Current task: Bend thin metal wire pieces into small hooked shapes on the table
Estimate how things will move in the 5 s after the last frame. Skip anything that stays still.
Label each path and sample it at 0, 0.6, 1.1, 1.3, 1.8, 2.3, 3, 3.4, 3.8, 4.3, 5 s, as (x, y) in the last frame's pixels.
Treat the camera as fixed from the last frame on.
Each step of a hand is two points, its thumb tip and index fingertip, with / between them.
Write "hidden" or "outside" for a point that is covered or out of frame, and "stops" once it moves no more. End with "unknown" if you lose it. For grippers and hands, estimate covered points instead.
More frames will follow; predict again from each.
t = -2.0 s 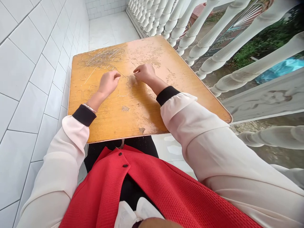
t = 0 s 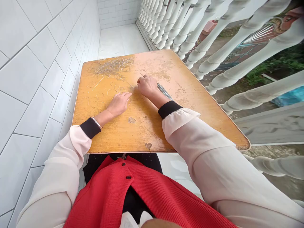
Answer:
thin silver wire piece: hidden hidden hidden (114, 63) (118, 63) (117, 54) (119, 54) (113, 62) (110, 82) (112, 115) (110, 123)
curved thin metal wire: hidden hidden hidden hidden hidden (115, 57) (102, 55) (100, 65) hidden hidden hidden
left hand: (126, 100)/(131, 95) (97, 92)/(100, 89) (93, 94)/(95, 91) (90, 90)/(92, 88) (98, 91)/(98, 88) (119, 59)/(121, 54) (98, 54)/(98, 52) (97, 71)/(101, 65) (106, 77)/(109, 82) (99, 115)/(98, 115) (98, 123)/(98, 122)
right hand: (139, 83)/(137, 84) (122, 78)/(122, 77) unknown

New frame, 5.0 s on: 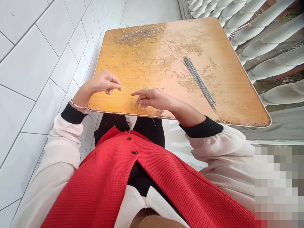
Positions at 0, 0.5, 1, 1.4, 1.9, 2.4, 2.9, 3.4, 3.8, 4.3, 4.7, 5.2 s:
thin silver wire piece: (127, 88) (123, 94) (125, 84) (122, 88) (125, 88) (126, 80) (128, 71) (132, 65) (134, 67) (133, 67) (133, 70) (131, 70)
left hand: (116, 87)/(117, 86) (112, 88)/(116, 88) (119, 83)/(119, 86) (115, 87)/(116, 94) (113, 83)/(112, 91) (114, 78)/(116, 83) (121, 73)/(121, 78) (130, 64)/(131, 67) (129, 73)/(131, 73) (128, 72)/(130, 73) (129, 70)/(129, 73) (127, 68)/(127, 72)
right hand: (135, 104)/(129, 99) (129, 101)/(125, 102) (129, 88)/(128, 91) (129, 92)/(124, 93) (136, 94)/(131, 93) (135, 82)/(133, 90) (135, 73)/(134, 81) (133, 64)/(133, 71) (135, 60)/(135, 67) (135, 63)/(136, 68) (133, 70)/(134, 75) (131, 73)/(131, 76)

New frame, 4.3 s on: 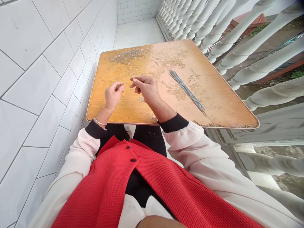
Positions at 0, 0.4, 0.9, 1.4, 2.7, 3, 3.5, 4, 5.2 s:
thin silver wire piece: (128, 82) (127, 84) (126, 84) (127, 88) (124, 90) (126, 86) stops
right hand: (129, 78)/(130, 83) (128, 84)/(128, 88) (126, 86)/(127, 89) (127, 89)/(127, 91) (123, 92)/(122, 94) (126, 85)/(127, 91) (125, 85)/(126, 89) (126, 86)/(126, 90) (125, 87)/(123, 92)

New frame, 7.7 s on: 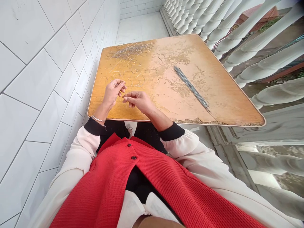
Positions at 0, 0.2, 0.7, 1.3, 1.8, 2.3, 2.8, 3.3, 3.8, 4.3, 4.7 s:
thin silver wire piece: (125, 92) (126, 90) (126, 90) (124, 87) (121, 78) (122, 77) (124, 79) (125, 75) (123, 80) (131, 85) (134, 89)
left hand: (125, 80)/(123, 85) (127, 81)/(125, 86) (126, 80)/(124, 86) (123, 79)/(123, 84) (126, 80)/(123, 86) (127, 82)/(125, 87) (126, 87)/(125, 90) (126, 86)/(124, 88) (125, 84)/(124, 87) (133, 83)/(130, 85) (132, 92)/(133, 93)
right hand: (121, 98)/(123, 99) (121, 95)/(123, 97) (127, 97)/(127, 99) (127, 97)/(124, 98) (129, 94)/(125, 97) (129, 93)/(126, 96) (130, 94)/(127, 95) (132, 93)/(130, 95) (129, 88)/(130, 92) (127, 88)/(131, 93) (131, 84)/(136, 88)

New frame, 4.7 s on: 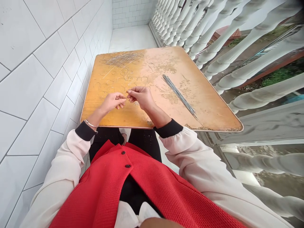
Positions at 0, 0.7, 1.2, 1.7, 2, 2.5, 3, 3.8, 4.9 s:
thin silver wire piece: (127, 96) (131, 91) (127, 90) (127, 93) (125, 91) (125, 96) (127, 92) (127, 93) (130, 92)
left hand: (125, 99)/(126, 100) (127, 100)/(131, 100) (123, 81)/(124, 87) (124, 85)/(125, 84) (124, 83)/(125, 85) (124, 81)/(125, 87) (123, 81)/(125, 86) (121, 78)/(123, 87) (131, 89)/(129, 95)
right hand: (124, 91)/(128, 95) (127, 84)/(131, 89) (127, 87)/(130, 92) (123, 94)/(128, 99) (122, 94)/(127, 98) (125, 84)/(128, 90) (125, 83)/(128, 89) (127, 83)/(130, 88) (131, 77)/(133, 84)

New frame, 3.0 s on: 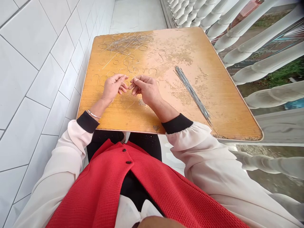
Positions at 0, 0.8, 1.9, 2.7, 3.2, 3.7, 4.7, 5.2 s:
left hand: (126, 73)/(128, 80) (124, 69)/(126, 80) (136, 83)/(132, 91) (130, 86)/(131, 90) (130, 86)/(128, 89) (125, 76)/(123, 84) (126, 80)/(123, 83) (124, 79)/(121, 82)
right hand: (129, 76)/(132, 84) (130, 76)/(134, 83) (137, 68)/(138, 78) (135, 70)/(135, 73) (132, 72)/(133, 75) (129, 79)/(130, 85) (126, 88)/(129, 88) (124, 92)/(126, 89)

